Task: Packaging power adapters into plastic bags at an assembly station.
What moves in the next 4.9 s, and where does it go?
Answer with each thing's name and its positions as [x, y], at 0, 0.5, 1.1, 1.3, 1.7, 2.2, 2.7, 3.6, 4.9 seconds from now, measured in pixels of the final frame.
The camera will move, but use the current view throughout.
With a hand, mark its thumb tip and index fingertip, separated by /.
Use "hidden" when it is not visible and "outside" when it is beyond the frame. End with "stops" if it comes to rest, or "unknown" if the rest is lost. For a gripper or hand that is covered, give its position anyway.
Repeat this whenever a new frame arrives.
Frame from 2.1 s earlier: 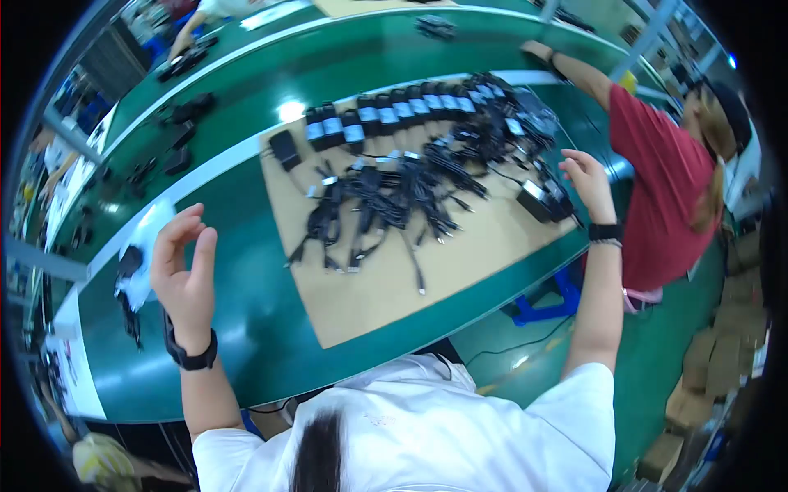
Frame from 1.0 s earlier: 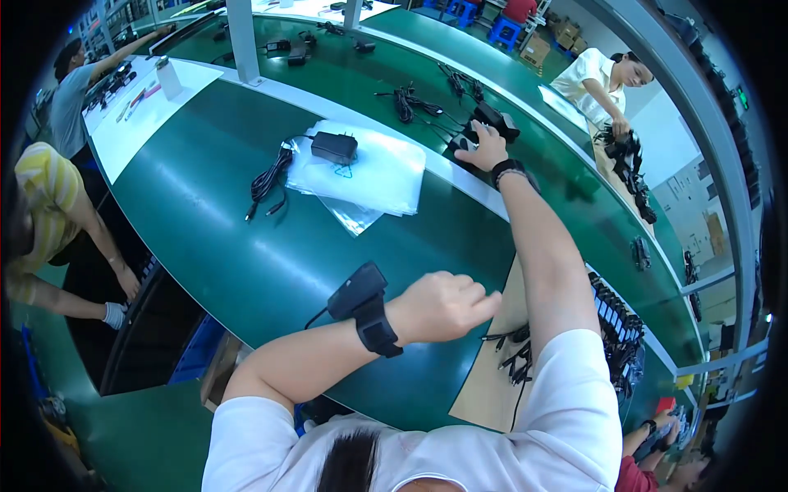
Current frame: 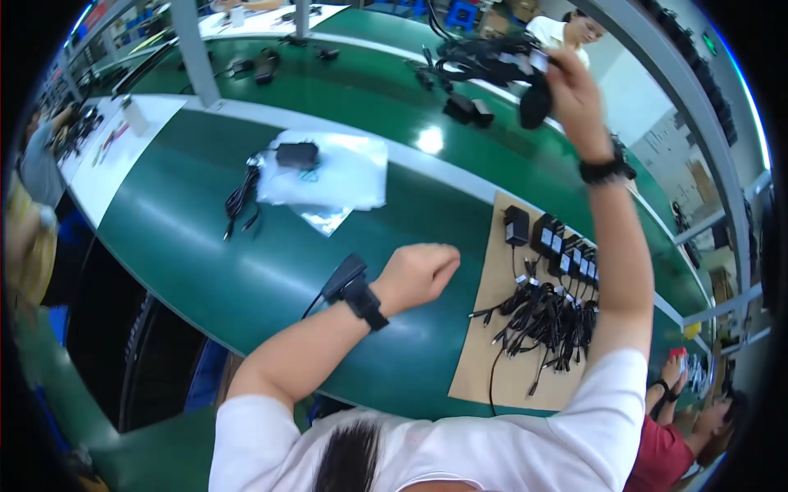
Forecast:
pair of black power adapters with cables: [534, 89] [529, 263] [540, 285] [531, 287] [518, 299] [653, 330] [587, 389] [609, 377] [609, 377]
black power adapter with bundled cable: [459, 108] [459, 108] [459, 108] [459, 108] [459, 108] [459, 108] [459, 108] [459, 108] [539, 240]
left hand: [455, 265]/[459, 256] [459, 222]/[528, 239] [525, 251]/[525, 257] [525, 259]/[511, 247] [513, 282]/[514, 257] [630, 326]/[659, 318] [589, 402]/[617, 390] [468, 283]/[480, 259] [521, 286]/[543, 213]
right hand: [545, 67]/[539, 59] [551, 299]/[543, 292] [535, 294]/[540, 262] [544, 290]/[538, 266] [532, 298]/[519, 296] [630, 374]/[668, 343] [573, 395]/[616, 384] [611, 368]/[645, 358] [529, 239]/[526, 193]

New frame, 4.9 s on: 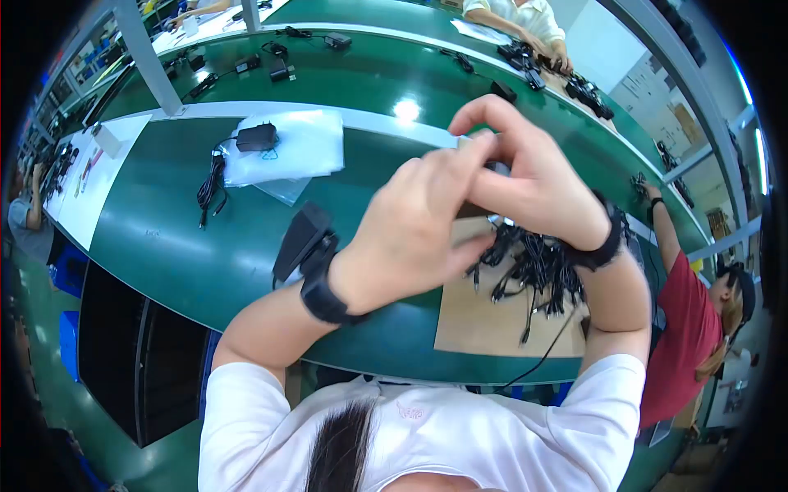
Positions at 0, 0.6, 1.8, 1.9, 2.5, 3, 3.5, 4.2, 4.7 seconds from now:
black power adapter with bundled cable: [490, 172] [330, 128] [427, 184] [426, 183] [403, 184] [416, 195] [416, 189] [423, 200] [389, 172]
left hand: [476, 223]/[475, 135] [363, 117]/[344, 97] [461, 205]/[434, 173] [463, 205]/[435, 176] [442, 196]/[440, 172] [449, 199]/[441, 172] [448, 211]/[442, 173] [459, 204]/[452, 184] [423, 166]/[418, 155]
right hand: [470, 168]/[463, 124] [438, 213]/[436, 191] [465, 197]/[485, 164] [465, 194]/[484, 161] [447, 190]/[454, 147] [460, 196]/[459, 166] [471, 181]/[448, 160] [461, 193]/[457, 166] [442, 194]/[450, 157]

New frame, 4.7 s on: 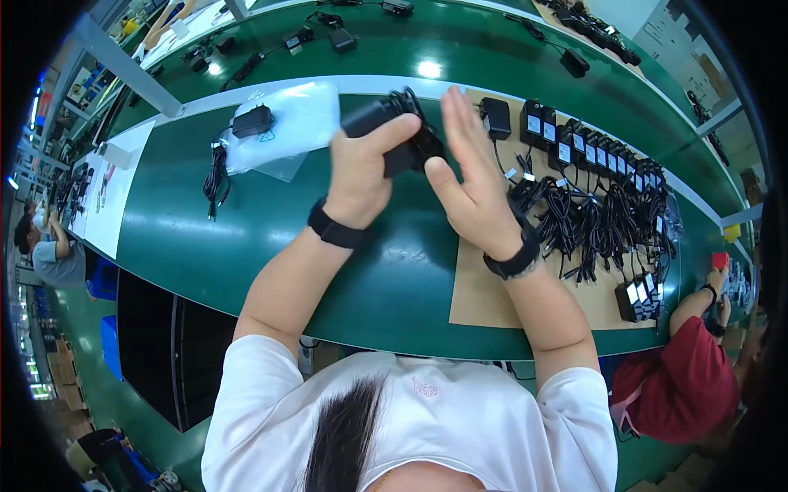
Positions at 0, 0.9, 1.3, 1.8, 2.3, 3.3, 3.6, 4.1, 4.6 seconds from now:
black power adapter with bundled cable: [383, 132] [422, 138] [504, 93] [511, 92] [516, 89] [416, 176] [408, 187] [430, 178] [403, 178]
clear plastic bag: hidden hidden hidden hidden hidden [392, 167] [332, 142] [387, 145] [395, 142]
left hand: [412, 120]/[406, 109] [435, 132]/[433, 103] [324, 149]/[304, 136] [311, 142]/[298, 147] [279, 133]/[274, 140] [384, 147]/[378, 163] [400, 155]/[395, 161] [364, 138]/[362, 151] [377, 146]/[379, 154]
right hand: [439, 150]/[445, 106] [436, 161]/[449, 131] [519, 106]/[520, 91] [525, 104]/[522, 97] [532, 101]/[528, 92] [426, 196]/[444, 152] [411, 207]/[413, 167] [443, 186]/[461, 147] [422, 202]/[420, 157]

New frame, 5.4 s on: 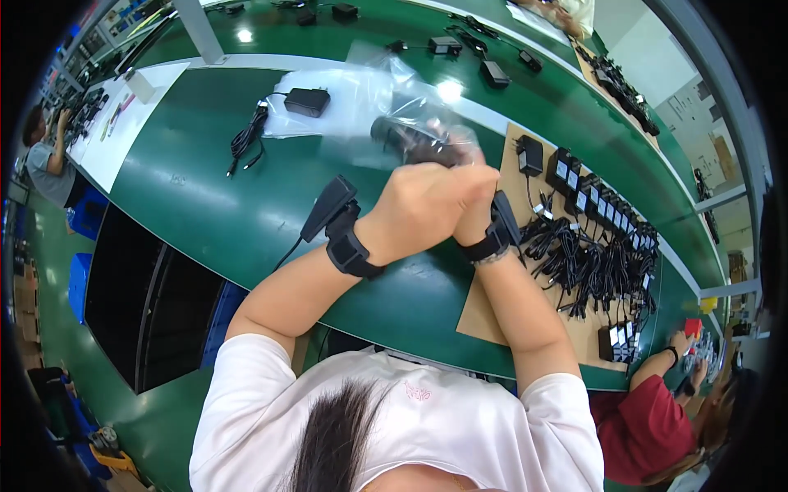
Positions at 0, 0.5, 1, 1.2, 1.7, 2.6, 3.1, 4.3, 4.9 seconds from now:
black power adapter with bundled cable: [409, 139] [447, 118] [398, 134] [401, 134] [392, 145] [369, 133] [375, 136] [403, 170] [535, 86]
clear plastic bag: [396, 113] [435, 93] [415, 141] [419, 143] [413, 154] [395, 136] [418, 120] [407, 170] [533, 85]
left hand: [475, 187]/[482, 173] [450, 152]/[429, 106] [404, 127]/[404, 124] [408, 134]/[411, 126] [415, 158]/[420, 142] [391, 138]/[391, 124] [400, 145]/[396, 117] [391, 134]/[394, 129] [362, 125]/[352, 119]
right hand: [435, 157]/[447, 129] [444, 134]/[445, 119] [413, 151]/[422, 127] [417, 153]/[417, 136] [422, 157]/[419, 131] [446, 141]/[458, 105] [445, 138]/[425, 130] [429, 155]/[419, 149] [546, 93]/[538, 82]

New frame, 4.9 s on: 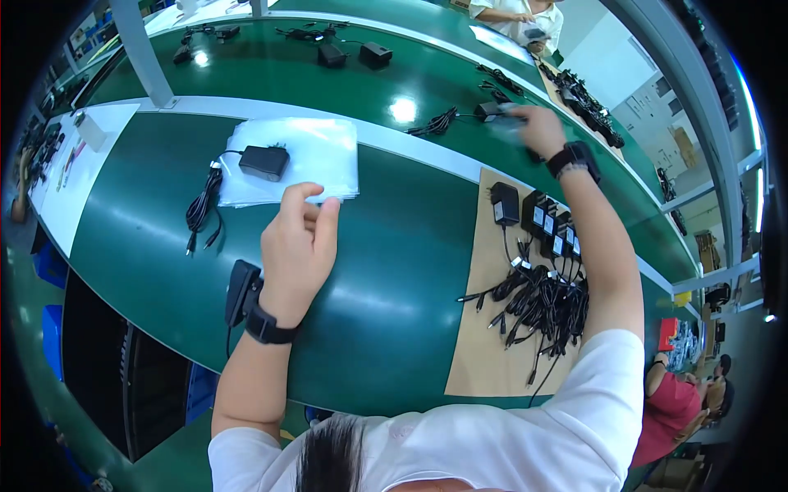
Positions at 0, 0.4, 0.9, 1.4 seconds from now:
black power adapter with bundled cable: [512, 127] [571, 177] stops
clear plastic bag: [511, 127] [571, 176] stops
black power adapter with bundled cable: [489, 111] [489, 111] [490, 96] [317, 241]
left hand: [332, 203]/[319, 193] [345, 210]/[337, 215] [349, 214]/[340, 217] [304, 183]/[328, 172]
right hand: [522, 131]/[513, 119] [547, 142]/[551, 136] [483, 96]/[492, 101] [387, 289]/[376, 221]

